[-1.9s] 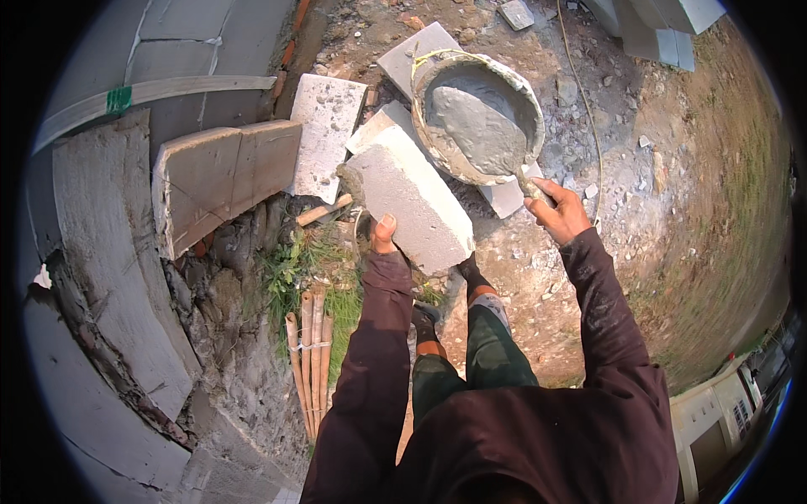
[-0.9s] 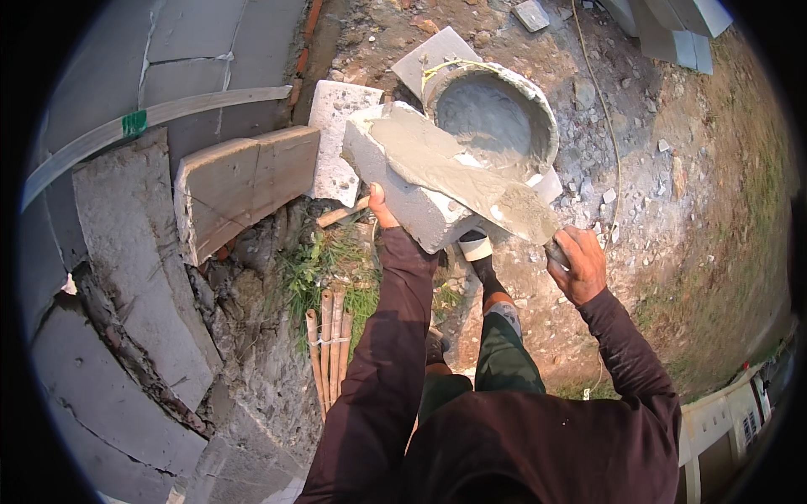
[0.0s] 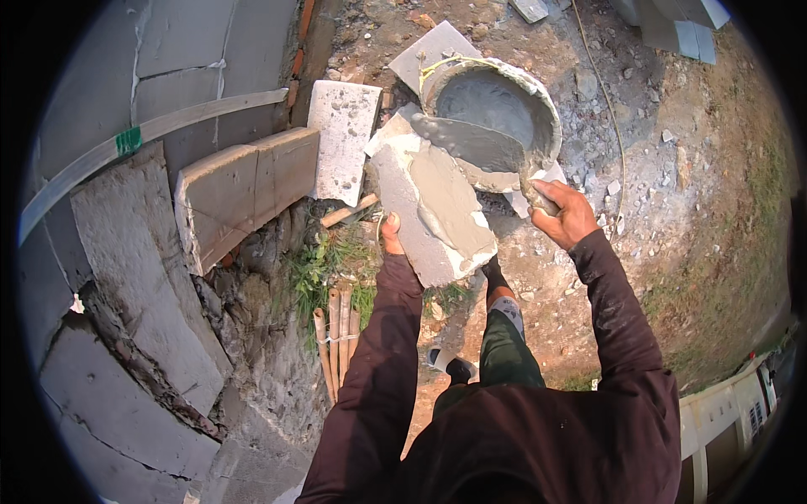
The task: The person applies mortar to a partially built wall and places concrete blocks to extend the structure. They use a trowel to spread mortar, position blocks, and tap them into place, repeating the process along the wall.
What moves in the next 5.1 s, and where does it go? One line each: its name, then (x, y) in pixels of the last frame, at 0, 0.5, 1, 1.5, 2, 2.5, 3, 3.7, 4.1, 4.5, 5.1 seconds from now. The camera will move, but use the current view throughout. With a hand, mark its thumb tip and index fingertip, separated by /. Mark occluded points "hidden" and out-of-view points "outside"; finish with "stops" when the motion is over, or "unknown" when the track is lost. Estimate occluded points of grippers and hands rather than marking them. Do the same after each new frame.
small cut concrete block: (432, 210) (387, 194) (376, 218) (400, 219) (406, 235) (401, 282) (391, 256) (418, 223) (502, 169) (502, 163) (493, 166)
mortar trowel: (485, 151) (518, 223) (524, 237) (530, 194) (453, 122) (386, 167) (517, 131) (518, 151) (562, 139) (548, 181) (561, 166)
left hand: (391, 215)/(417, 181) (348, 212)/(374, 171) (337, 237)/(368, 196) (364, 230)/(375, 206) (417, 254)/(349, 217) (409, 306)/(364, 242) (398, 278)/(349, 236) (426, 263)/(383, 217) (500, 212)/(472, 154) (506, 204)/(473, 144) (497, 206)/(451, 152)
right hand: (537, 215)/(536, 184) (560, 275)/(563, 251) (540, 298)/(550, 277) (484, 271)/(501, 261) (451, 258)/(477, 205) (432, 283)/(444, 198) (533, 172)/(550, 159) (550, 197)/(553, 193) (572, 214)/(574, 200) (568, 245)/(578, 225) (516, 192)/(529, 195)

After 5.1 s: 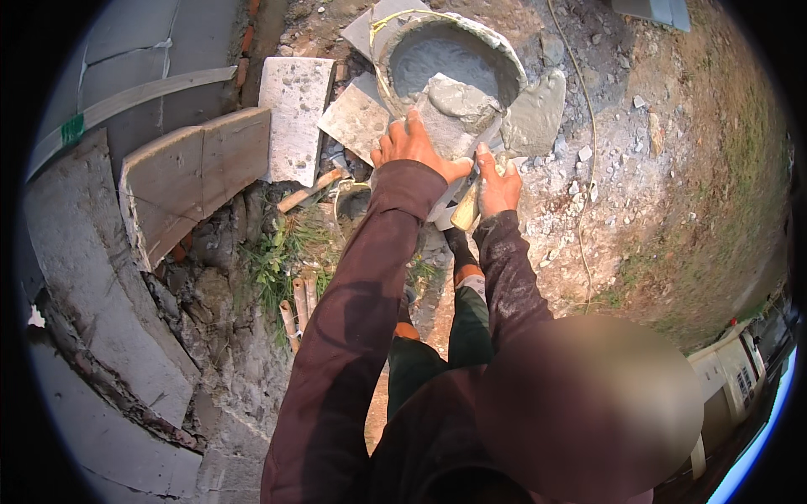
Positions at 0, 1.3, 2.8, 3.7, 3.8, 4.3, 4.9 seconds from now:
small cut concrete block: (454, 123) (379, 204) hidden outside outside (253, 488) (246, 393)
mortar trowel: (530, 126) (477, 78) (624, 50) (514, 120) stops
left hand: (461, 167)/(406, 112) (390, 260)/(308, 213) unknown
right hand: (482, 152)/(496, 158) (497, 112)/(506, 106) unknown

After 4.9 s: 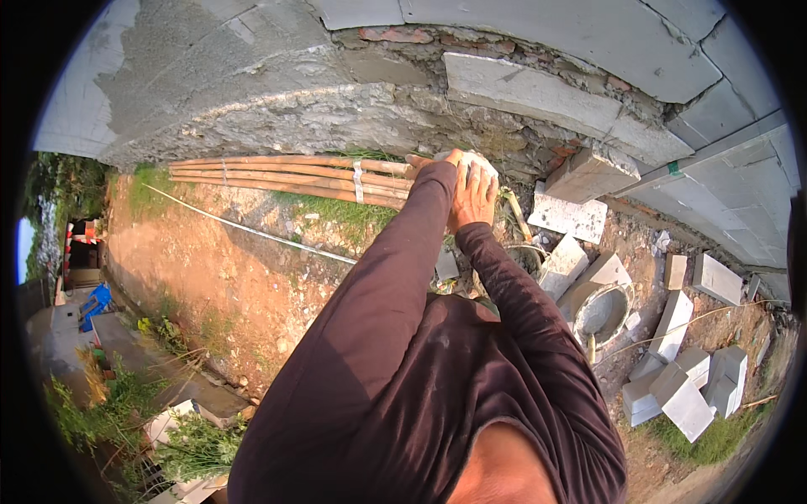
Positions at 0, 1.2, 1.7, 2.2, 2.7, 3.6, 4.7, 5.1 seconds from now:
small cut concrete block: (477, 174) hidden outside outside outside stops
white power cord with plug: (662, 335) (662, 335) (662, 335) (662, 335) (662, 335) (662, 335) (662, 335) (341, 454)
left hand: (466, 154)/(415, 165) outside outside unknown

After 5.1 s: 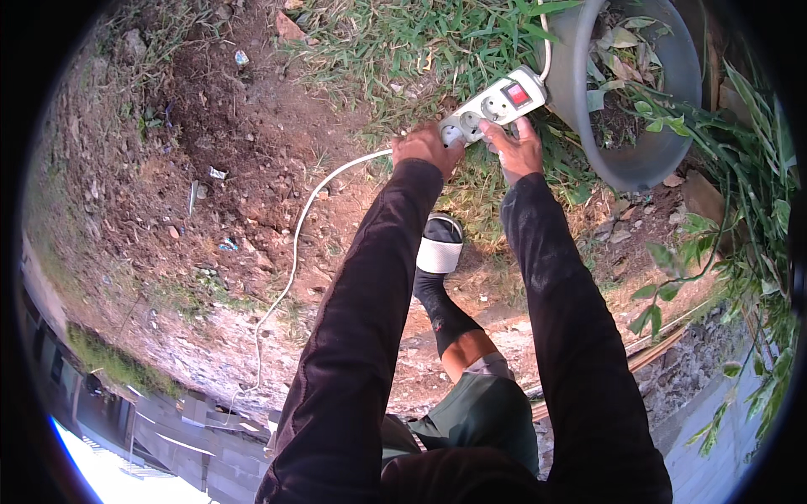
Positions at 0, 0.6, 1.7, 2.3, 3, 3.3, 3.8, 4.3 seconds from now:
white power cord with plug: (298, 233) (267, 329) (226, 395) (255, 421) (316, 460) (318, 482) (299, 483) (300, 481)
left hand: (462, 143)/(434, 138) outside/(368, 485) outside outside outside outside outside outside
right hand: (484, 124)/(495, 115) (410, 370)/(407, 335) (210, 484)/(207, 479) outside (244, 490)/(242, 486) outside outside outside

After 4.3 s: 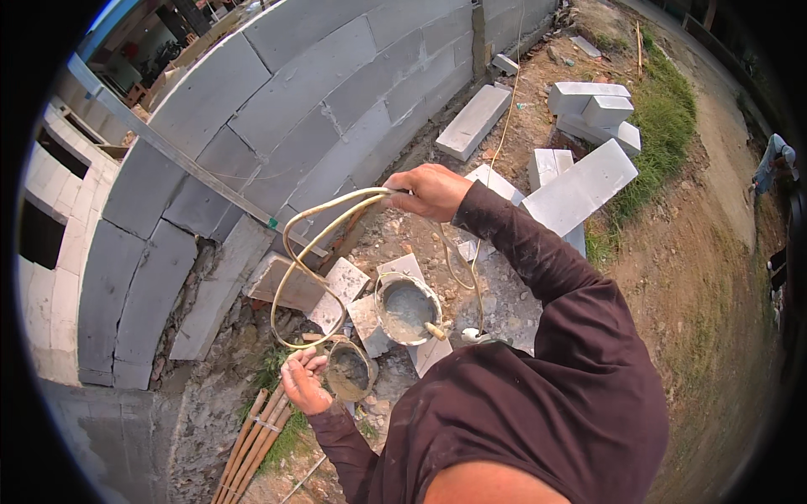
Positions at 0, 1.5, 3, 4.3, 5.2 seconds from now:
white power cord with plug: (322, 246) (465, 196) stops
wooden-handled hatchet: (315, 338) (315, 338) (322, 335) (183, 397) (72, 335)
left hand: (290, 363)/(299, 352) outside (298, 502)/outside (181, 396)/(184, 389) (82, 366)/(76, 363)
right hand: (390, 202)/(394, 198) (420, 361)/(420, 356) (326, 350)/(329, 340) (192, 412)/(184, 393) (74, 353)/(64, 345)

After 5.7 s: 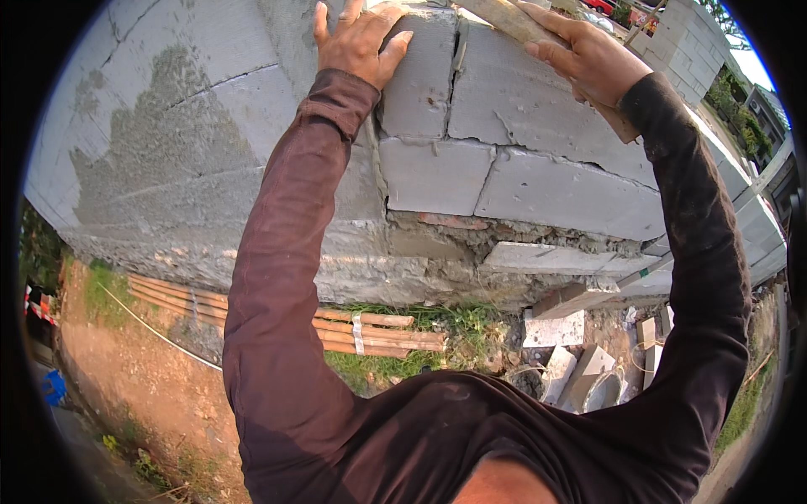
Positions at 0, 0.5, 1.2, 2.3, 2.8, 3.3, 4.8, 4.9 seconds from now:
wooden-handled hatchet: (530, 31) (524, 18) outside (557, 284) (553, 389) (540, 382) (530, 402) (529, 403)
left hand: (403, 37)/(396, 11) (402, 38)/(401, 14) (402, 39)/(401, 16) (391, 42)/(389, 13) (376, 30)/(376, 9) (386, 46)/(390, 7) (427, 59)/(436, 2) (426, 59)/(434, 2)
right hand: (542, 37)/(530, 4) (543, 28)/outside (552, 40)/outside (547, 315)/(555, 303) (541, 407)/(547, 410) (531, 398)/(536, 400) (515, 423)/(524, 427) (515, 423)/(524, 427)

